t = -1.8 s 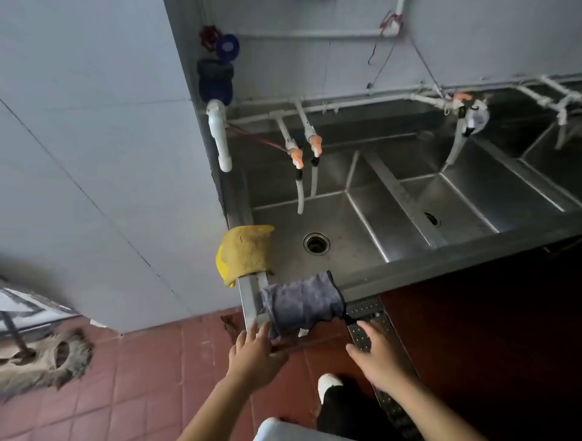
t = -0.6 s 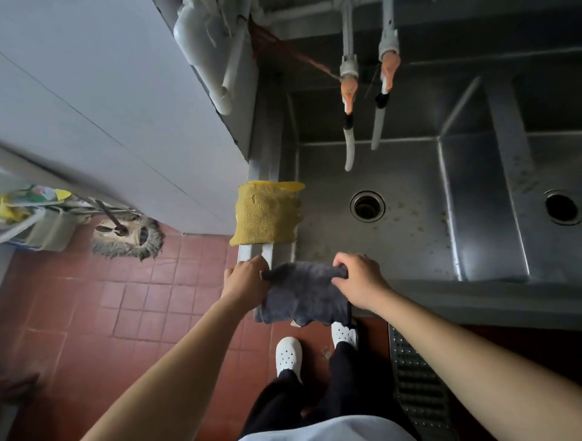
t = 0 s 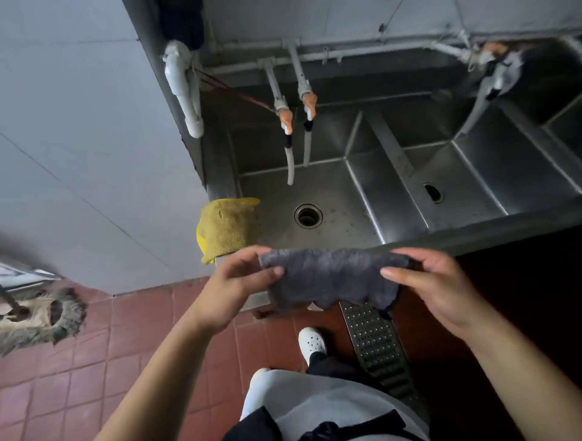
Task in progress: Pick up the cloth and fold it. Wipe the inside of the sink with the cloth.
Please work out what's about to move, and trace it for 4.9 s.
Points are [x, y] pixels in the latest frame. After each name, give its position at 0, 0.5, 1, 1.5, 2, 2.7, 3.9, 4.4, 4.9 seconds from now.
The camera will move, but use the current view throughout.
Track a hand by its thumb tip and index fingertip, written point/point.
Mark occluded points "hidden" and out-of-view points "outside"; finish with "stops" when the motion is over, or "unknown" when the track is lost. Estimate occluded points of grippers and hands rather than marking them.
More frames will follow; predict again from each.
dark gray cloth: [332, 277] [315, 312] [299, 305] [312, 278] [281, 256] [282, 265] [371, 249] [313, 270] [310, 262]
left hand: [283, 270]/[283, 262] [270, 277]/[282, 275] [249, 256]/[267, 241] [309, 253]/[321, 247] [250, 342]/[227, 297] [255, 348]/[231, 303] [251, 347]/[251, 295] [250, 348]/[253, 296] [275, 302]/[264, 265]
right hand: [383, 271]/[377, 253] [354, 304]/[343, 299] [334, 266]/[321, 266] [296, 261]/[289, 249] [278, 267]/[277, 253] [240, 263]/[239, 249] [368, 252]/[368, 247] [285, 287]/[282, 271] [314, 257]/[309, 256]

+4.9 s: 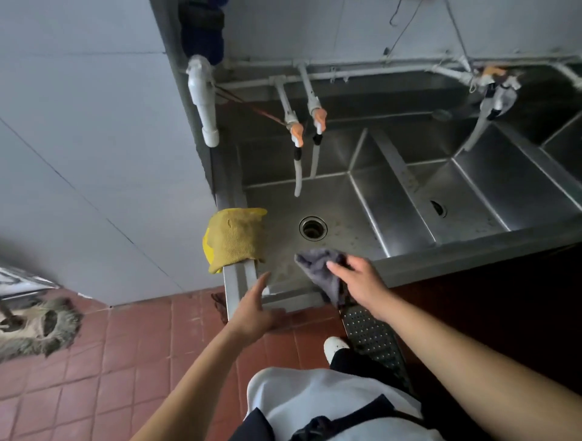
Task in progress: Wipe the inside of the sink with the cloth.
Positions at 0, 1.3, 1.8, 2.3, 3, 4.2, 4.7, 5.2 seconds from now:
dark gray cloth: [323, 271] [340, 226] [285, 207] [268, 197] [268, 206] [296, 261] [326, 261] [291, 212]
left hand: [285, 313]/[273, 275] [337, 230]/[335, 220] [279, 211]/[282, 205] [281, 205]/[273, 191] [284, 211]/[273, 201] [309, 250]/[293, 250] [336, 271]/[336, 258] [305, 208]/[293, 204]
right hand: [326, 266]/[321, 266] [361, 219]/[354, 219] [351, 246]/[350, 243] [343, 253]/[342, 236] [343, 266]/[339, 241] [345, 262]/[340, 243] [363, 229]/[359, 217] [377, 166]/[377, 153]

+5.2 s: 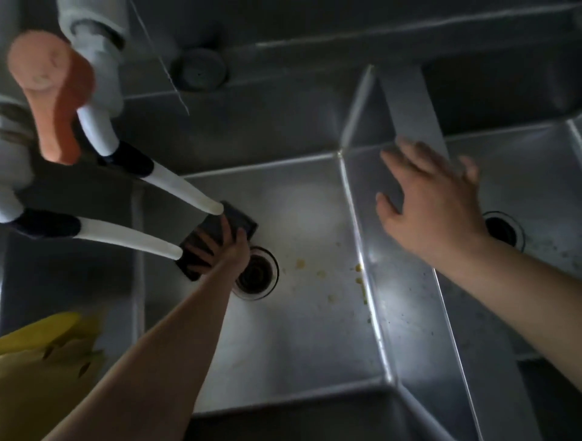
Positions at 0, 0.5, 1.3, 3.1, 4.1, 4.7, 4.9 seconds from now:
dark gray cloth: [216, 238] [305, 294] [320, 205] [221, 342] [253, 347] [267, 359] [277, 358]
left hand: [243, 230]/[224, 218] [320, 316]/[323, 286] [351, 222]/[345, 195] [259, 331]/[228, 325] [292, 357]/[246, 342] [246, 391]/[249, 342] [264, 391]/[265, 342]
right hand: [378, 193]/[386, 149] [403, 154]/[399, 136] [395, 133]/[393, 95] [299, 426]/[341, 381] [296, 429]/[341, 382] outside/[420, 417] outside/[556, 423]

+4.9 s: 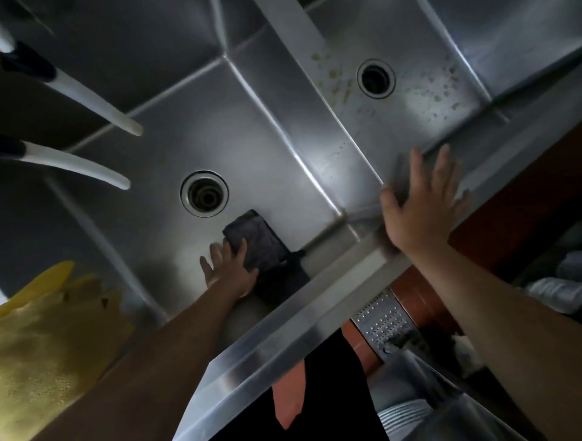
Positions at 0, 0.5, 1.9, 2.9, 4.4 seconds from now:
dark gray cloth: [257, 242] [322, 212] [344, 161] [315, 129] [314, 95]
left hand: [258, 266]/[243, 237] [312, 231]/[319, 204] [349, 166]/[354, 155] [306, 124]/[311, 116] [310, 91]/[318, 81]
right hand: [386, 190]/[416, 151] [376, 184]/[407, 144] [378, 181]/[405, 146] [389, 177]/[407, 148] [387, 179]/[404, 150]

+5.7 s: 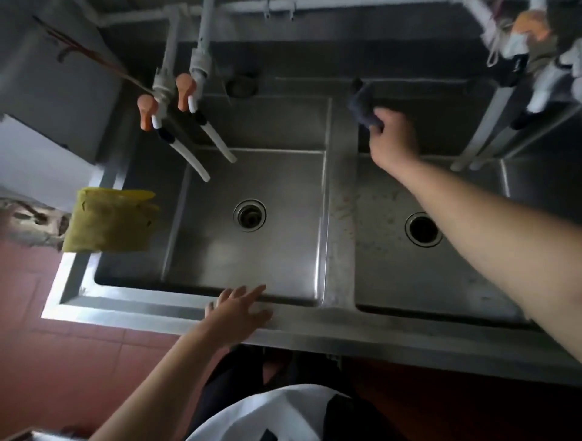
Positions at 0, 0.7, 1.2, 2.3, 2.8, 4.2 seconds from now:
dark gray cloth: [365, 105] [333, 241] [327, 318] [418, 334] outside [346, 245]
left hand: [272, 311]/[266, 283] [270, 325]/[264, 290] [229, 354]/[229, 316] [342, 371]/[333, 325] [373, 374]/[368, 331] [282, 307]/[270, 302]
right hand: [375, 130]/[369, 135] [344, 260]/[331, 240] [331, 340]/[323, 325] [416, 358]/[398, 332] [556, 378]/[553, 355] [345, 260]/[348, 253]

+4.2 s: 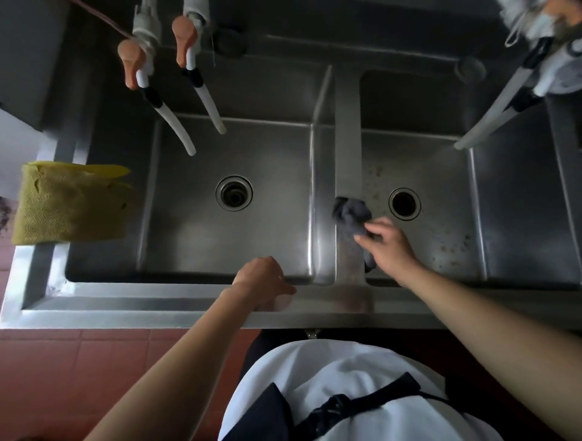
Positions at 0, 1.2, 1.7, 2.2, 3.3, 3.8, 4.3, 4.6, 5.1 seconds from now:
dark gray cloth: [356, 223] [384, 160] [371, 197] [368, 147] [378, 228] [382, 252] [417, 255] stops
left hand: [294, 288]/[278, 284] [371, 198]/[359, 165] [366, 200]/[358, 165] [364, 204]/[358, 164] [367, 205]/[358, 164] [365, 204]/[359, 164] [366, 206]/[360, 165] [426, 246]/[432, 221] [411, 272]/[418, 263]
right hand: [355, 238]/[356, 230] [385, 162]/[384, 157] [366, 214]/[366, 195] [358, 157]/[361, 140] [369, 241]/[362, 237] [396, 273]/[384, 277] [476, 236]/[469, 217] [551, 233]/[549, 209] [540, 221]/[541, 196]

